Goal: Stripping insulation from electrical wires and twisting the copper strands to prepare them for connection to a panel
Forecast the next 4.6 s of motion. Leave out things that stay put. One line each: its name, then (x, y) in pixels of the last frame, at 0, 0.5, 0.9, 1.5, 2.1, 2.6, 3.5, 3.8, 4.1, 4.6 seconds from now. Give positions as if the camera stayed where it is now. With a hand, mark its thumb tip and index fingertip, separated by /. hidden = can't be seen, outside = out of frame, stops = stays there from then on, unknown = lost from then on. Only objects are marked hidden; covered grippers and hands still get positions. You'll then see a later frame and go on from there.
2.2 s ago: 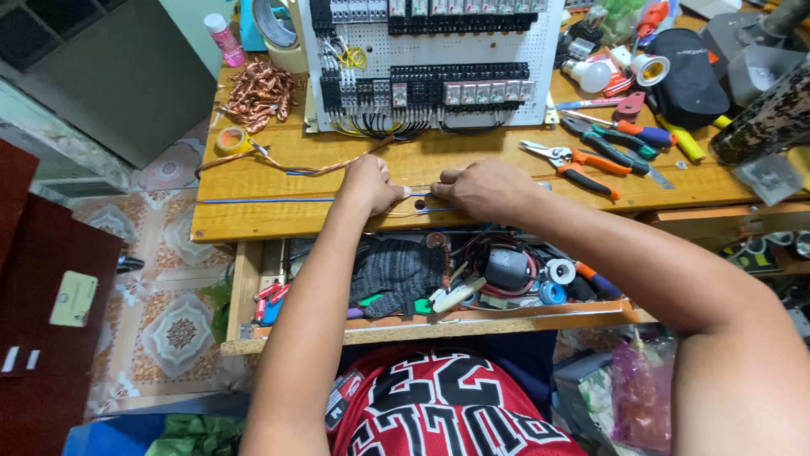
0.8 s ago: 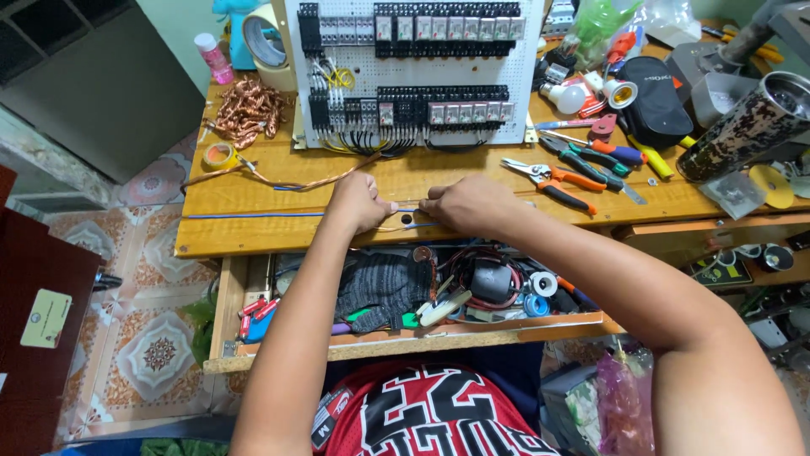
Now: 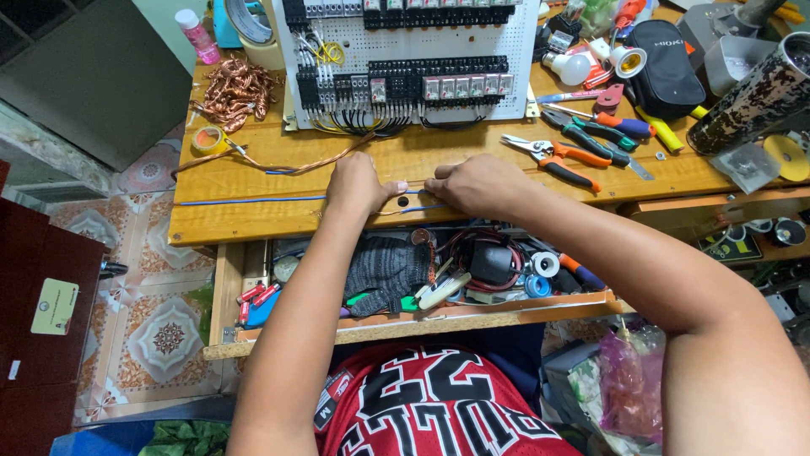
blue insulated copper wire: (367, 195) (370, 194) (370, 195) (373, 196) (381, 196) (388, 195) (390, 194) (396, 194) (388, 195) (390, 195)
silver utility knife: hidden hidden hidden hidden hidden hidden hidden hidden (548, 180) (504, 159)
left hand: (400, 192)/(370, 182) (401, 194)/(369, 185) (400, 193)/(369, 186) (401, 194)/(369, 186) (399, 194)/(369, 187) (399, 194)/(370, 188) (399, 194)/(369, 188) (398, 193)/(367, 188) (395, 187)/(368, 192) (393, 277)/(371, 277)
right hand: (438, 193)/(440, 191) (457, 192)/(451, 190) (461, 192)/(456, 189) (476, 192)/(467, 188) (494, 190)/(486, 189) (510, 188)/(503, 189) (517, 192)/(509, 188) (519, 194)/(517, 191) (518, 181)/(512, 173) (486, 159)/(474, 136)

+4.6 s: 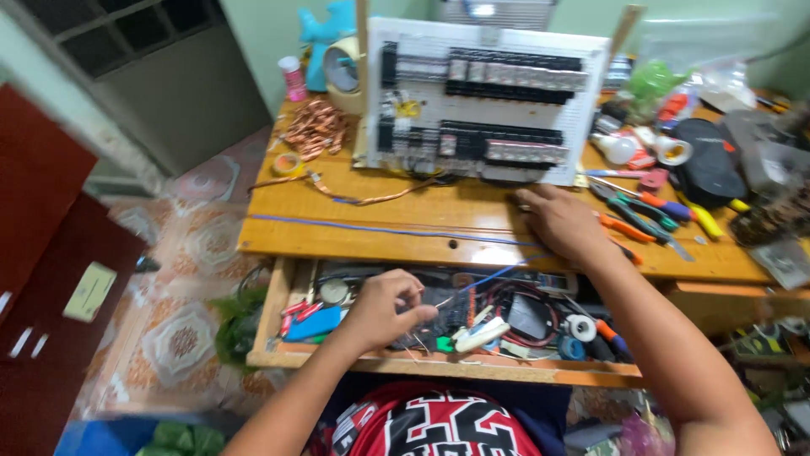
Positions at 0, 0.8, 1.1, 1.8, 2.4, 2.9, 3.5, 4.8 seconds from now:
blue insulated copper wire: (443, 236) (437, 237) (428, 233) (461, 240) (447, 228) (454, 233) (450, 200) (420, 191)
left hand: (435, 311)/(413, 309) (246, 222)/(251, 212) (252, 218)/(254, 214) (261, 217)/(250, 217) (265, 212)/(251, 214) (264, 213)/(253, 215) (251, 206)/(244, 210) (237, 211)/(236, 202)
right hand: (529, 217)/(521, 195) (334, 233)/(323, 212) (324, 219)/(320, 214) (378, 245)/(370, 226) (535, 240)/(540, 236) (547, 272)/(558, 244) (541, 264)/(544, 235) (242, 213)/(253, 212)

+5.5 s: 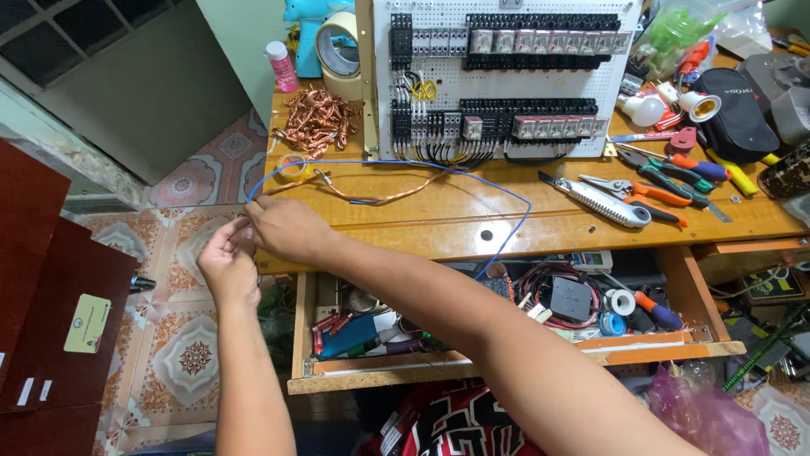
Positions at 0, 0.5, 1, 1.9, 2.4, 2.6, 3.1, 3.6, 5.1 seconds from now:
blue insulated copper wire: (430, 165) (439, 167) (440, 167) (443, 210) (461, 224) (462, 215) (457, 214) (419, 236) (426, 256)
left hand: (252, 230)/(244, 217) (241, 234)/(234, 223) (250, 233)/(244, 220) (265, 229)/(266, 230) (271, 234)/(274, 232) (272, 234)/(273, 233) (270, 232)/(269, 237) (269, 232)/(274, 240) (376, 289)/(374, 290)
right hand: (251, 232)/(258, 218) (251, 234)/(257, 226) (257, 223)/(262, 224) (269, 237)/(283, 231) (294, 243)/(306, 238) (292, 239)/(299, 238) (276, 245)/(286, 243) (432, 291)/(435, 293) (486, 244)/(489, 242)

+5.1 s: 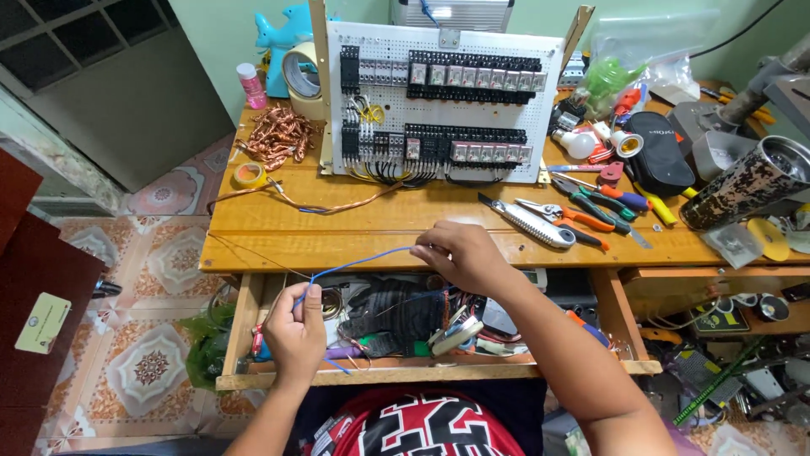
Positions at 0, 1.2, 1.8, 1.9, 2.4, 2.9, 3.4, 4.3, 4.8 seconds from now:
blue insulated copper wire: (361, 261) (419, 312) (455, 317) (454, 322) (447, 338) (464, 320) (475, 286) (439, 281) (426, 277)
strip of blue wire insulation: hidden hidden hidden hidden hidden hidden hidden (355, 212) (300, 217)
left hand: (313, 290)/(313, 292) (541, 377)/(531, 385) (680, 432)/(637, 424) (673, 439)/(637, 428) outside (455, 333)/(453, 306) (468, 294)/(465, 295) (437, 294)/(434, 294) (419, 290)/(426, 293)
right hand: (414, 252)/(419, 251) (568, 314)/(563, 303) (579, 303)/(589, 276) (586, 347)/(591, 343) (441, 347)/(448, 359) (458, 330)/(456, 337) (663, 350)/(666, 368) (314, 107)/(357, 132) unknown

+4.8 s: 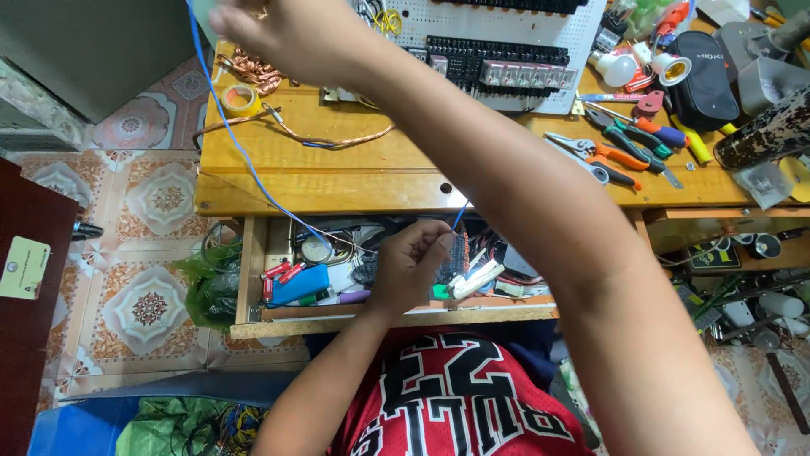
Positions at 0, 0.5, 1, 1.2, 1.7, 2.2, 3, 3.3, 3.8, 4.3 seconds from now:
blue insulated copper wire: (456, 223) (445, 211) (469, 210) (469, 213) (549, 237) (586, 252) (597, 270) (596, 293) (620, 281) (614, 236)
strip of blue wire insulation: (312, 152) (258, 154) stops
left hand: (449, 237)/(455, 240) (432, 227)/(442, 226) (443, 233)/(447, 234) (441, 232)/(444, 226) (487, 253)/(484, 247) (538, 251)/(530, 246) (582, 272)/(579, 275) (579, 287)/(574, 293) (592, 285)/(595, 280) (542, 246)/(537, 242)

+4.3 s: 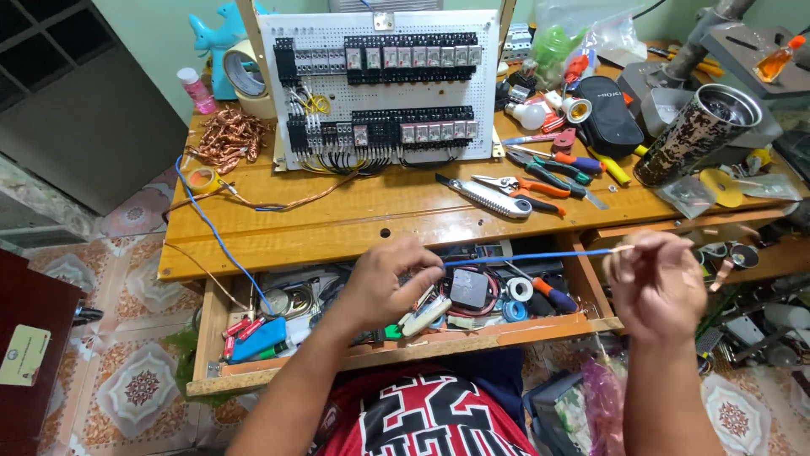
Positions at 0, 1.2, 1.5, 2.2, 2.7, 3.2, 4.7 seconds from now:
blue insulated copper wire: (506, 258) (365, 215) (371, 207) (383, 211) (394, 236) (402, 228) (398, 231)
left hand: (440, 274)/(441, 272) (308, 217)/(307, 217) (321, 218)/(318, 217) (340, 230)/(338, 225) (354, 251)/(354, 247) (360, 247)/(359, 243) (342, 235)/(338, 235)
right hand: (673, 243)/(640, 252) (586, 195)/(563, 207) (529, 209)/(517, 218) (532, 236)/(530, 238) (539, 298)/(525, 288) (525, 289)/(533, 265) (494, 251)/(497, 251)

